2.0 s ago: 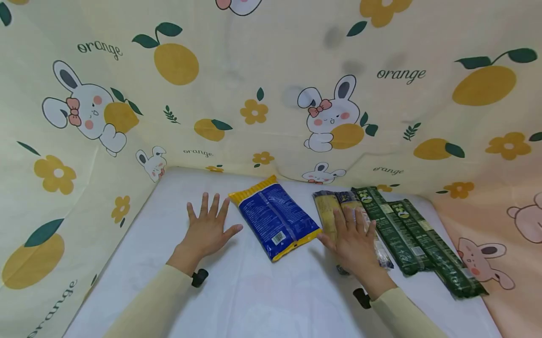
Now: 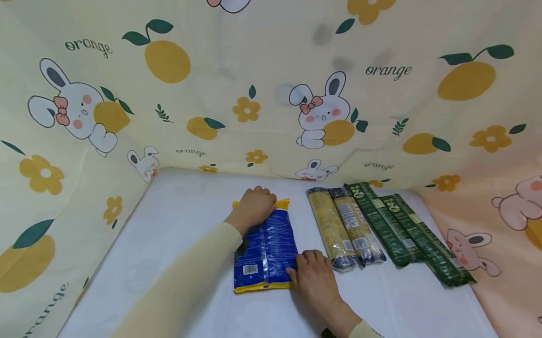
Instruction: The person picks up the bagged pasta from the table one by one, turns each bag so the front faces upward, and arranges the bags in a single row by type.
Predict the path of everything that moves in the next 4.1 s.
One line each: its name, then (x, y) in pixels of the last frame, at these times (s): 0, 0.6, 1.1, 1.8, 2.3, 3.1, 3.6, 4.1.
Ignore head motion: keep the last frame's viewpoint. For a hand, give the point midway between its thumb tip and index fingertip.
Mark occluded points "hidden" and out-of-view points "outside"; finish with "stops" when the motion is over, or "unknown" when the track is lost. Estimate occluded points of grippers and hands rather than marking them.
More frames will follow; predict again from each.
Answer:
blue and yellow orecchiette bag: (264, 246) (265, 247) (266, 245) (278, 229) (299, 219) (286, 226) (286, 228) (295, 231)
left hand: (280, 206) (290, 206) (288, 201) (293, 184) (294, 171) (282, 180) (285, 185) (292, 183)
right hand: (298, 265) (302, 274) (305, 277) (314, 266) (331, 253) (306, 258) (303, 257) (316, 253)

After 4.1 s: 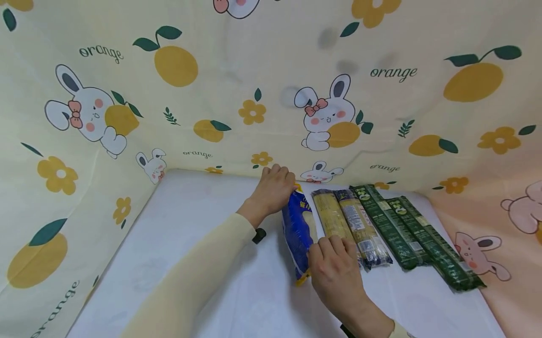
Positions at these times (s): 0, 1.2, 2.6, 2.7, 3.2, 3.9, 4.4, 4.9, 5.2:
blue and yellow orecchiette bag: (300, 232) (283, 229) (265, 242) (264, 242) (264, 242) (261, 245) stops
left hand: (297, 185) (278, 190) (247, 203) (246, 204) (254, 204) (249, 203) (249, 201) (251, 204) (266, 216)
right hand: (321, 254) (283, 258) (299, 271) (297, 271) (297, 261) (292, 265) stops

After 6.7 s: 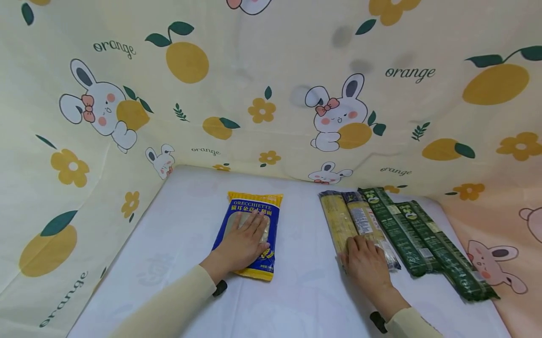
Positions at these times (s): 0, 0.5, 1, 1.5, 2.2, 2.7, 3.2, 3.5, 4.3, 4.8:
blue and yellow orecchiette bag: (248, 234) (215, 226) (194, 223) (190, 223) stops
La Sicilia spaghetti pack with navy label: (343, 232) (343, 232) (343, 232) (342, 232) (331, 234) (307, 241) (295, 248) stops
left hand: (273, 230) (237, 222) (213, 219) (210, 219) (232, 215) (277, 218) (298, 223) (299, 222) (303, 205) (304, 198)
right hand: (349, 252) (349, 251) (350, 251) (345, 245) (333, 245) (307, 258) (298, 267) (314, 276) (313, 283) (313, 282)

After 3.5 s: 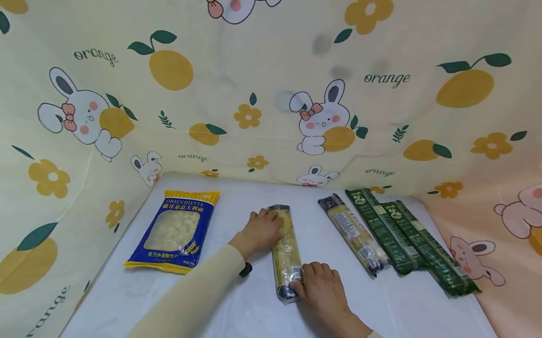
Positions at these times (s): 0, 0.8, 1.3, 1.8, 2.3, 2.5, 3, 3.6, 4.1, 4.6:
La Sicilia spaghetti pack with navy label: (285, 252) (284, 250) (285, 250) (294, 225) (294, 223) (299, 223) (300, 226) (293, 226) (289, 226) (279, 234)
left hand: (288, 225) (292, 208) (292, 202) (305, 178) (302, 174) (303, 174) (309, 180) (297, 179) (293, 179) (279, 182)
right hand: (303, 279) (302, 285) (302, 285) (308, 266) (308, 263) (312, 263) (308, 265) (308, 260) (301, 260) (293, 266)

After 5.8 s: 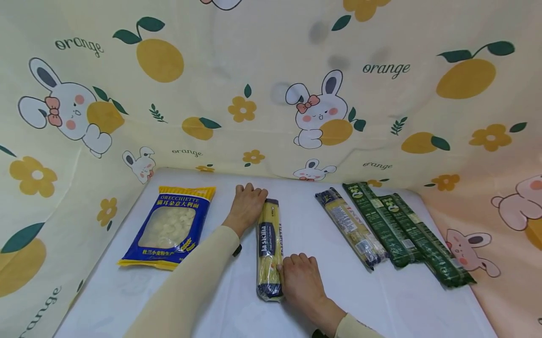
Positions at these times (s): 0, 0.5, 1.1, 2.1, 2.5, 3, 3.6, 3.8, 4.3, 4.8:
La Sicilia spaghetti pack with navy label: (269, 247) (270, 248) (269, 249) (267, 250) (261, 248) (234, 237) (217, 233) (218, 233) (218, 233) (219, 228)
clear spaghetti pack with dark blue ends: (351, 227) (351, 227) (351, 227) (351, 227) (348, 226) (341, 228) (324, 233) (321, 236) (294, 250) (294, 250)
left hand: (269, 196) (266, 200) (265, 203) (294, 242) (282, 241) (252, 234) (236, 228) (237, 227) (236, 227) (271, 215)
right hand: (288, 270) (288, 271) (289, 269) (347, 228) (351, 226) (346, 229) (330, 235) (326, 239) (297, 255) (310, 274)

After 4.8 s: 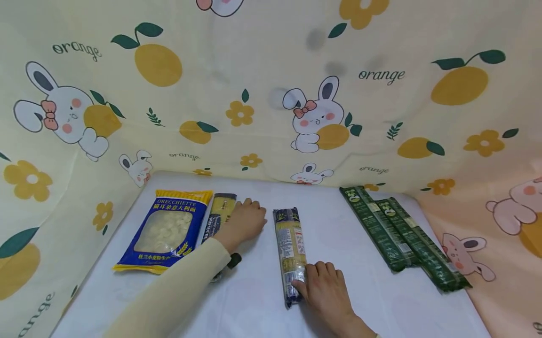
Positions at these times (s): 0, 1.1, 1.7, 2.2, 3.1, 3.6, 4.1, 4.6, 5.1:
clear spaghetti pack with dark blue ends: (291, 254) (291, 250) (290, 229) (300, 219) (298, 222) (299, 228) (299, 226) (285, 236) (277, 247)
left hand: (269, 218) (295, 203) (298, 183) (300, 175) (299, 178) (302, 177) (300, 179) (279, 188) (274, 195)
right hand: (307, 278) (309, 284) (304, 271) (310, 263) (307, 260) (319, 253) (309, 251) (298, 261) (290, 267)

